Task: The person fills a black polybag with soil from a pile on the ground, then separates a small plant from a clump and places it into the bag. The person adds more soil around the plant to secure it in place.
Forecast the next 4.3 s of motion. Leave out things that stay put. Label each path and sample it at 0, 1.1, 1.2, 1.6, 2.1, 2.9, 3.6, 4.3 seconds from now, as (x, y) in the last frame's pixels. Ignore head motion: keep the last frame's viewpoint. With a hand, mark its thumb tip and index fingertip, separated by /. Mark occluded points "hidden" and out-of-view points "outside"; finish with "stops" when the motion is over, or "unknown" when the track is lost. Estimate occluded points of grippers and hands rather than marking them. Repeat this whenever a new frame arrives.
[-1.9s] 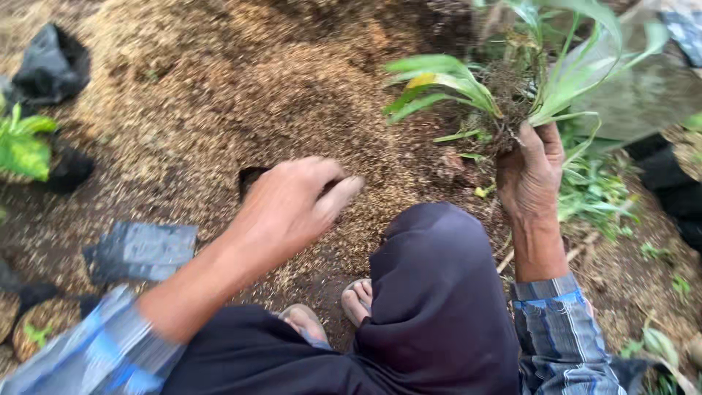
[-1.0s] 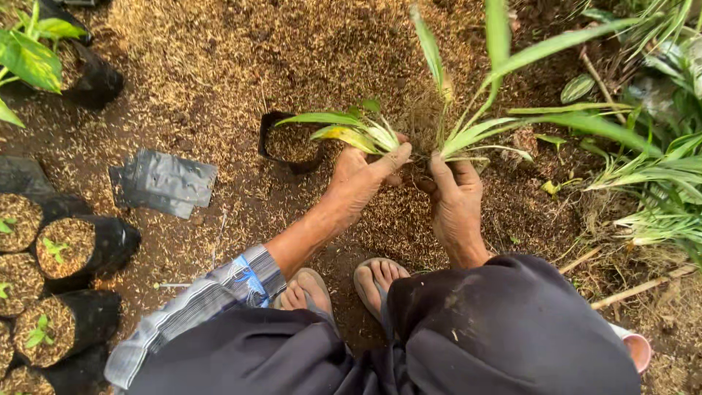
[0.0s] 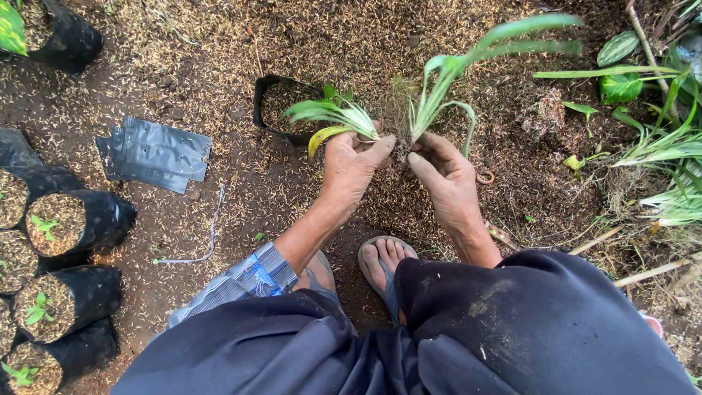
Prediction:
larger long-leaved plant with roots: (423, 118) (427, 136) (427, 133) (425, 139) (423, 141) (427, 147) (435, 142) (441, 136)
smaller plant with a yellow leaf: (346, 116) (354, 119) (353, 119) (352, 118) (335, 135) (335, 139) (349, 128) (351, 134)
left hand: (392, 138)/(384, 126) (396, 160)/(386, 148) (394, 157)/(388, 150) (393, 163)/(385, 154) (390, 164)/(366, 150) (396, 172)/(381, 155) (387, 177)/(379, 152) (390, 180)/(387, 154)
right hand: (415, 159)/(416, 138) (413, 161)/(413, 153) (413, 162)/(416, 152) (409, 169)/(421, 154) (405, 166)/(422, 152) (410, 170)/(421, 154) (412, 179)/(416, 160) (437, 165)/(437, 146)

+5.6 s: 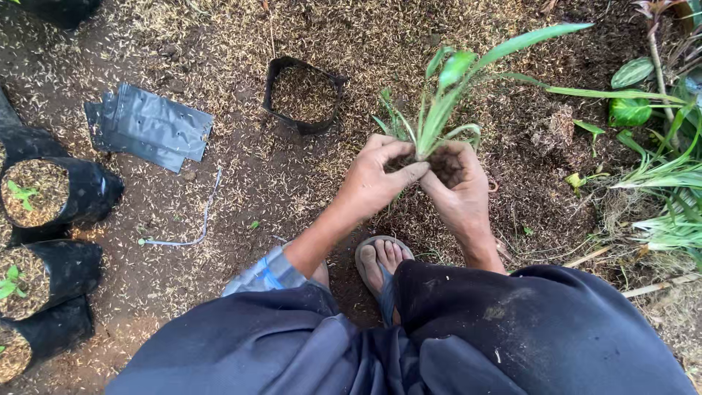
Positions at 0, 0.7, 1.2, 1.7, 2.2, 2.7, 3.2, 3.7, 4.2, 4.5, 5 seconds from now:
larger long-leaved plant with roots: (430, 132) (400, 138) (403, 133) (378, 119) (382, 133) (381, 135) (365, 128) (394, 138) (418, 139) (411, 132) (339, 107)
loose green and yellowed leaves: hidden hidden hidden (434, 105) (415, 115) (432, 120) (416, 162) (611, 146) stops
left hand: (423, 170)/(414, 150) (404, 173)/(395, 164) (393, 169)/(384, 163) (373, 152)/(379, 138) (384, 164)/(389, 159) (381, 167)/(384, 161) (369, 157)/(375, 161) (400, 181)/(395, 162) (397, 181)/(391, 160) (395, 180)/(371, 139) (346, 144)/(349, 138)
right hand: (422, 170)/(429, 151) (420, 156)/(416, 155) (407, 196)/(407, 193) (426, 168)/(423, 157) (400, 149)/(396, 148) (436, 142)/(427, 141) (411, 186)/(410, 186) (479, 182)/(490, 168) (423, 157)/(419, 158) (416, 149)/(412, 146) (404, 137)/(400, 112)

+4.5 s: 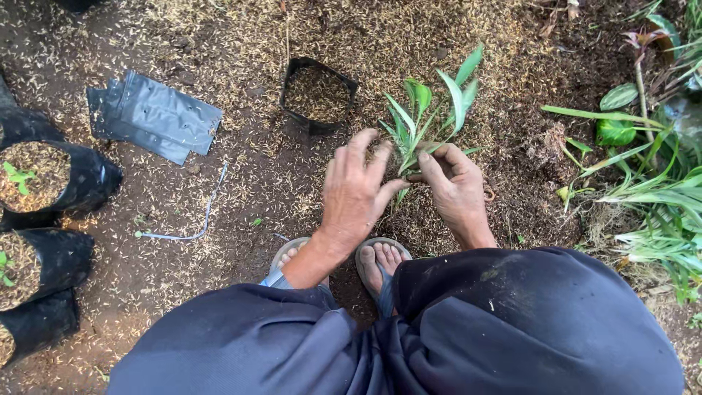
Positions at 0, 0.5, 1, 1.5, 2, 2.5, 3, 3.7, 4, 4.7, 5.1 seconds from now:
larger long-leaved plant with roots: (419, 140) (352, 113) (323, 110) (354, 129) (337, 131) (344, 125) (343, 107) (278, 35) (255, 35) (252, 26) (276, 41)
left hand: (402, 185)/(382, 145) (356, 148)/(359, 143) (341, 132)/(343, 118) (374, 168)/(377, 132) (363, 152)/(359, 141) (365, 153)/(367, 127) (354, 137)/(367, 109) (320, 45)/(305, 33) (291, 46)/(284, 36) (285, 6)/(295, 12) (299, 41)/(295, 37)
right hand: (423, 157)/(418, 154) (418, 144)/(415, 120) (385, 162)/(376, 128) (384, 154)/(376, 144) (412, 161)/(393, 134) (377, 165)/(374, 147) (361, 150)/(368, 125) (312, 71)/(326, 53) (309, 65)/(316, 53) (323, 29)/(329, 22) (323, 76)/(333, 65)

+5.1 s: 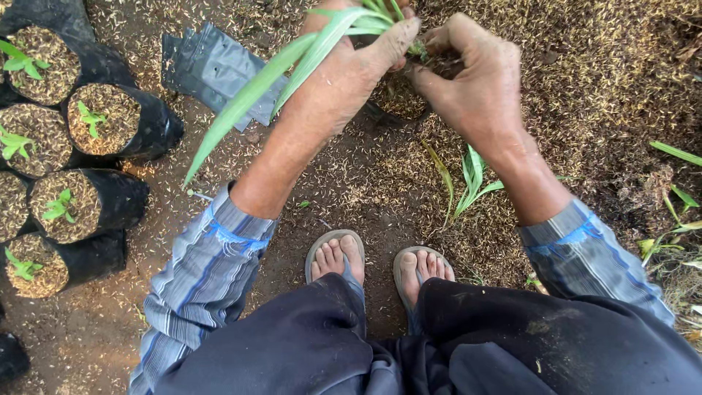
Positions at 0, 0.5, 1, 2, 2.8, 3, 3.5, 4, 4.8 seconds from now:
black polybag with soil: (397, 90) (397, 90) (397, 90) (397, 90) (397, 90) (397, 90) (397, 90) (411, 104) (404, 91)
larger long-leaved plant with roots: (378, 22) (394, 53) (387, 73) (391, 71) (374, 58) (376, 63) (385, 70) (381, 83) (395, 114)
left hand: (411, 31)/(406, 24) (409, 71)/(404, 62) (398, 77)/(402, 67) (403, 78)/(400, 76) (387, 69)/(391, 58) (388, 67)/(386, 69) (397, 79)/(397, 77) (396, 95)/(391, 88) (391, 130)/(408, 104)
right hand: (417, 69)/(433, 59) (402, 93)/(409, 73) (400, 99)/(402, 96) (441, 38)/(479, 1) (458, 44)/(433, 42) (444, 69)/(427, 53) (419, 111)/(423, 107) (430, 90)/(430, 115) (472, 29)/(452, 47)

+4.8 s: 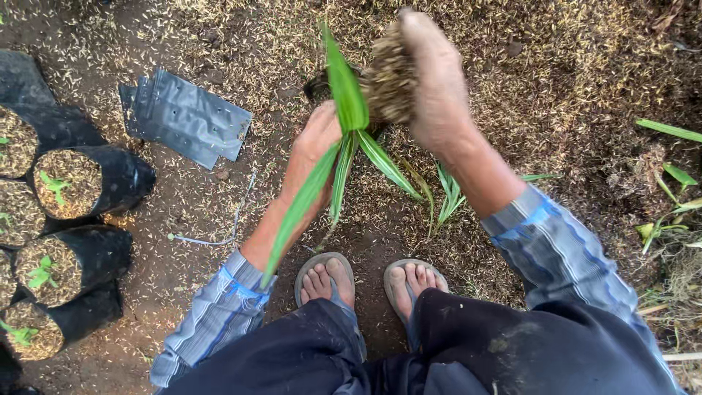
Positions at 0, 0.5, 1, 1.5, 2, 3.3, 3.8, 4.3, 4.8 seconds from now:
black polybag with soil: (346, 108) (346, 108) (346, 108) (363, 105) (353, 106) stops
larger long-leaved plant with roots: (351, 126) (347, 126) (343, 125) (337, 129) (341, 126) (344, 49) (345, 61) (349, 83) (358, 132)
left hand: (350, 143)/(362, 115) (352, 131)/(357, 107) (344, 133)/(348, 104) (352, 135)/(353, 107) (358, 129)/(356, 112) (360, 76)/(348, 66) (361, 85)/(367, 63) (363, 97)/(371, 83) (352, 139)/(363, 107)
right hand: (413, 29)/(399, 49) (364, 98)/(372, 93) (409, 84)/(417, 44) (390, 111)/(390, 50) (398, 77)/(410, 36) (403, 77)/(384, 40) (383, 137)/(362, 121) (424, 80)/(434, 55) (419, 5)/(397, 38)

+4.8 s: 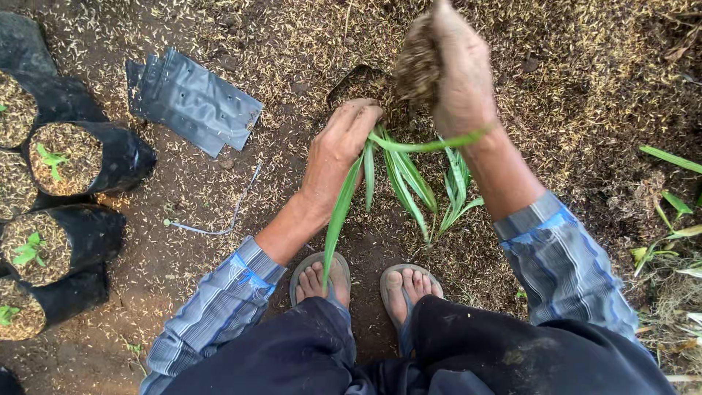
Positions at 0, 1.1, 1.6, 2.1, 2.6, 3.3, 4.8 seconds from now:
black polybag with soil: (367, 104) (366, 108) (356, 89) (356, 89) (356, 89) (356, 89) (368, 104)
larger long-leaved plant with roots: (373, 138) (359, 102) (358, 93) (403, 107) (379, 145) (369, 85) (377, 101)
left hand: (364, 144)/(379, 113) (345, 120)/(346, 113) (350, 119)/(333, 63) (400, 110)/(390, 104) (379, 139)/(378, 118) (338, 108)/(317, 85) (351, 126)/(347, 148)
right hand: (447, 18)/(421, 48) (398, 74)/(409, 93) (453, 33)/(475, 3) (450, 53)/(452, 65) (367, 66)/(360, 55) (396, 65)/(407, 28) (411, 143)/(390, 127)

